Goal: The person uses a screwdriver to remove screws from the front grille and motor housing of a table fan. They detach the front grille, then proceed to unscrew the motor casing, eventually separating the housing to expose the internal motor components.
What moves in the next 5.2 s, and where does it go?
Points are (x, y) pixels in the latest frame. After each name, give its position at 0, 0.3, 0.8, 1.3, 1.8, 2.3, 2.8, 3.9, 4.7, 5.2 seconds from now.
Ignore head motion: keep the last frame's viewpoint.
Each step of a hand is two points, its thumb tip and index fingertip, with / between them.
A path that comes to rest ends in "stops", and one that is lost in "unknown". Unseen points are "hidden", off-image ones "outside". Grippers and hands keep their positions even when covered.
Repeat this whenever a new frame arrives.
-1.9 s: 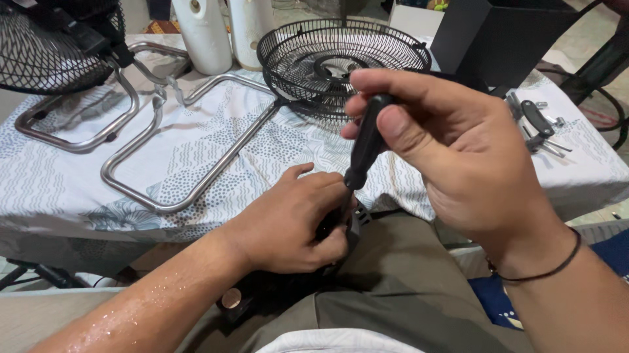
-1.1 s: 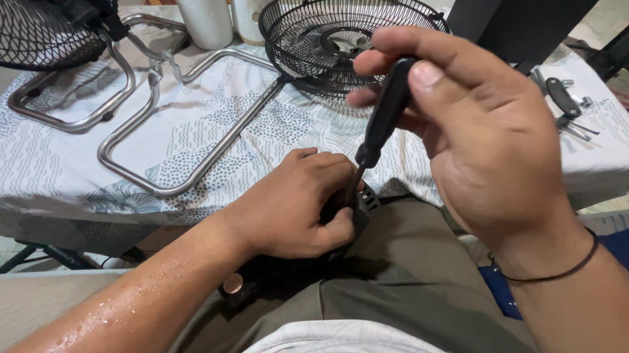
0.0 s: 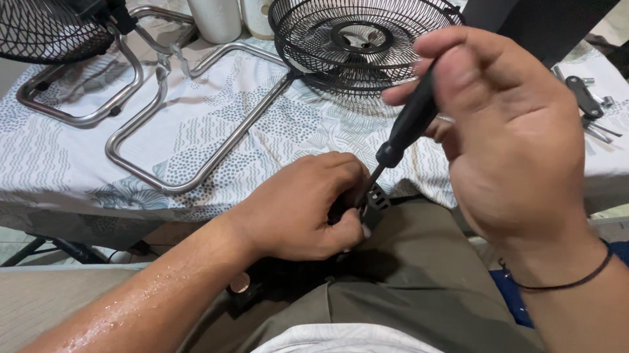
black-handled screwdriver: (398, 140) (391, 134) (397, 129) (396, 129) (416, 180) (409, 181) (495, 121) (431, 156) (414, 171) (390, 191)
black fan motor housing with motor: (305, 265) (308, 267) (307, 263) (309, 260) (313, 256) (314, 253) (313, 259) (322, 267) (323, 267) (327, 269)
black vented motor cover: (354, 208) (355, 209) (351, 206) (348, 203) (342, 198) (338, 190) (343, 194) (359, 212) (357, 218) (355, 222)
left hand: (352, 218)/(349, 200) (350, 223)/(355, 201) (357, 215)/(358, 195) (373, 218)/(352, 202) (372, 202)/(357, 194) (373, 212)/(350, 186) (369, 207)/(341, 166) (375, 261)/(367, 183) (371, 265)/(378, 188) (361, 271)/(374, 197)
right hand: (457, 58)/(423, 41) (434, 73)/(412, 33) (443, 92)/(428, 29) (442, 82)/(417, 37) (376, 209)/(366, 188) (375, 196)/(368, 189) (454, 132)/(475, 116) (526, 39)/(511, 120) (491, 54)/(469, 137) (467, 80)/(483, 140)

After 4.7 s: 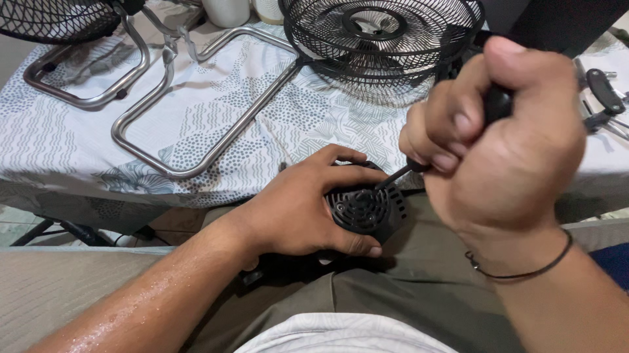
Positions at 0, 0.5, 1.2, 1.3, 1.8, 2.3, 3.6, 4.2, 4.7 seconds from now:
black-handled screwdriver: (423, 163) (396, 183) (439, 110) (422, 112) (399, 131) (394, 105) (395, 108) (426, 111) (448, 136)
black fan motor housing with motor: (324, 257) (329, 259) (329, 246) (329, 248) (327, 247) (327, 247) (328, 250) (328, 242) (363, 245)
black vented motor cover: (362, 209) (359, 213) (359, 193) (362, 197) (356, 197) (354, 195) (357, 198) (370, 195) (392, 200)
left hand: (373, 257)/(384, 179) (363, 262)/(379, 189) (363, 235)/(376, 180) (365, 238)/(376, 183) (360, 236)/(371, 185) (357, 236)/(368, 182) (360, 238)/(370, 185) (375, 238)/(378, 181) (407, 197)/(384, 184)
right hand: (513, 39)/(483, 129) (484, 68)/(497, 132) (474, 24)/(459, 73) (445, 23)/(431, 73) (427, 16)/(442, 76) (447, 15)/(407, 37) (412, 55)/(409, 35) (447, 62)/(430, 29) (506, 12)/(472, 63)

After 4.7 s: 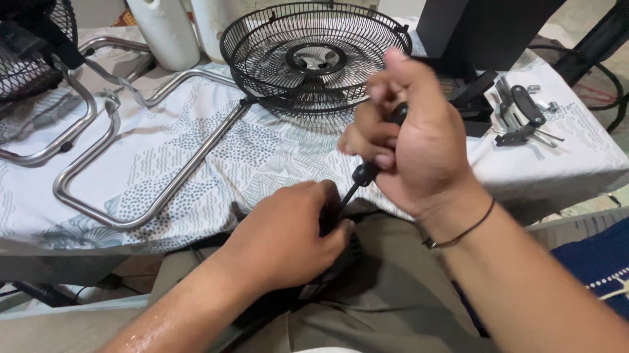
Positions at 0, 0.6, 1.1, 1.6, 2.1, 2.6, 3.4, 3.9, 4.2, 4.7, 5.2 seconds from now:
black-handled screwdriver: (370, 167) (351, 159) (355, 155) (362, 151) (358, 148) (363, 147) (342, 173) (342, 173) (365, 156) (359, 158) (360, 163)
black fan motor housing with motor: (314, 279) (295, 272) stops
black vented motor cover: (336, 230) (311, 236) stops
left hand: (349, 226)/(329, 214) (349, 199)/(354, 198) (349, 198)/(350, 189) (347, 204)/(346, 195) (354, 207)/(351, 200) (349, 204)/(353, 194) (344, 207)/(348, 198) (341, 208)/(347, 199) (346, 206)/(344, 195) (346, 206)/(342, 193) (347, 205)/(340, 189)
right hand: (398, 51)/(379, 98) (338, 98)/(328, 93) (354, 94)/(334, 94) (364, 110)/(354, 102) (354, 80)/(339, 85) (358, 85)/(353, 92) (324, 116)/(302, 110) (340, 76)/(325, 106) (393, 60)/(364, 94) (370, 71)/(358, 87) (365, 81)/(350, 94)

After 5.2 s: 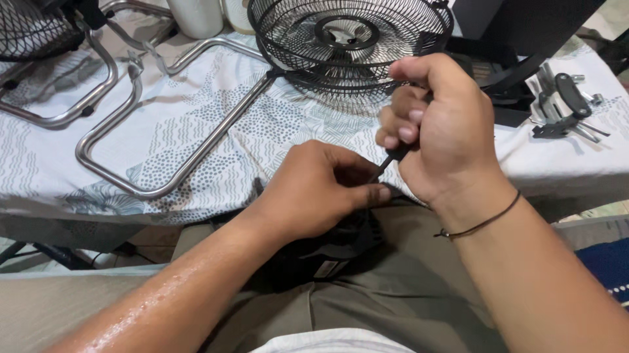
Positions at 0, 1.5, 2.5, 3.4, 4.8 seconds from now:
black-handled screwdriver: (401, 149) (405, 148) (449, 151) (427, 146) (418, 208)
black vented motor cover: (351, 227) (351, 227) (351, 227) (351, 227) (335, 190)
left hand: (381, 192)/(373, 175) (372, 203)/(374, 179) (360, 162)/(360, 143) (367, 149)/(363, 136) (343, 240)/(319, 171)
right hand: (417, 60)/(398, 74) (429, 55)/(417, 72) (410, 183)/(410, 175) (390, 152)/(389, 165) (395, 265)/(375, 215)

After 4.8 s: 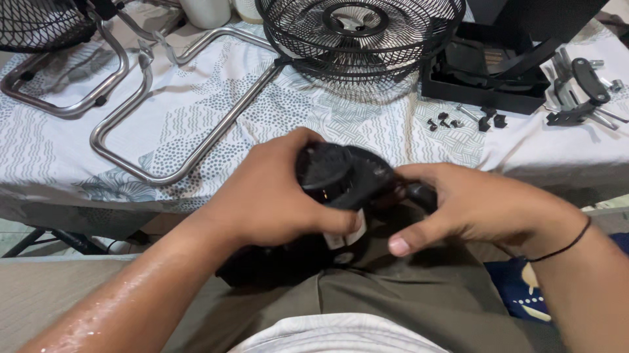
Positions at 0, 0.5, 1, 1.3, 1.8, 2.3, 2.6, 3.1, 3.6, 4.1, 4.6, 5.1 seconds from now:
black-handled screwdriver: (423, 196) (417, 178) (423, 158) (421, 163) (419, 182) (425, 193) (424, 194) (421, 195) (418, 194) (419, 192) (430, 204) (430, 199)
black fan motor housing with motor: (324, 240) (358, 210) (360, 191) (361, 195) (365, 210) (368, 217) (368, 217) (364, 212) (359, 212) (364, 222) (374, 203) (361, 208)
black vented motor cover: (339, 175) (330, 141) (327, 119) (329, 130) (345, 142) (355, 147) (356, 143) (312, 127) (303, 134) (318, 138) (307, 160) (306, 130)
left hand: (346, 227)/(323, 159) (347, 173)/(333, 135) (346, 141)/(333, 131) (341, 153)/(330, 137) (353, 162)/(356, 157) (361, 173)/(329, 133) (358, 169)/(333, 145) (322, 169)/(295, 88) (316, 193)/(283, 100) (313, 216)/(281, 80) (294, 229)/(289, 139) (294, 212)/(309, 159)
right hand: (398, 252)/(378, 203) (395, 223)/(374, 186) (399, 196)/(379, 174) (384, 202)/(386, 183) (386, 237)/(378, 191) (389, 246)/(370, 189) (389, 248)/(371, 190) (384, 237)/(377, 195) (371, 236)/(374, 195) (365, 225)/(374, 199) (362, 254)/(384, 146) (366, 241)/(368, 182)

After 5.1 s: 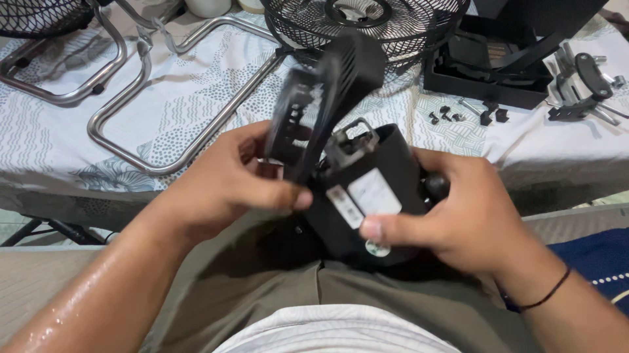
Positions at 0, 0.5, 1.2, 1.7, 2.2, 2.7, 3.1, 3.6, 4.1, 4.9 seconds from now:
black-handled screwdriver: (435, 188) (472, 243) (446, 175) (466, 165) (468, 213) (473, 193) (476, 176) (507, 138) (473, 179) (434, 138)
black fan motor housing with motor: (366, 196) (395, 184) (382, 194) (395, 168) (440, 143) (354, 157) (325, 130) (321, 89) (324, 96) (313, 91)
black vented motor cover: (314, 113) (355, 100) (360, 106) (336, 88) (414, 50) (433, 120) (394, 126) (396, 176) (419, 165) (447, 64)
left hand: (298, 200)/(313, 147) (322, 179)/(314, 132) (310, 150)/(290, 81) (326, 192)/(269, 114) (312, 176)/(297, 145) (349, 211)/(330, 165) (300, 192)/(285, 152) (290, 159)/(258, 130) (285, 165)/(265, 131) (280, 164)/(259, 126)
right hand: (370, 229)/(373, 171) (431, 163)/(408, 182) (408, 183)/(393, 188) (397, 183)/(403, 157) (471, 154)/(447, 128) (461, 199)/(442, 143) (434, 122)/(412, 103) (443, 168)/(462, 145) (502, 103)/(472, 128) (502, 15)/(466, 39)

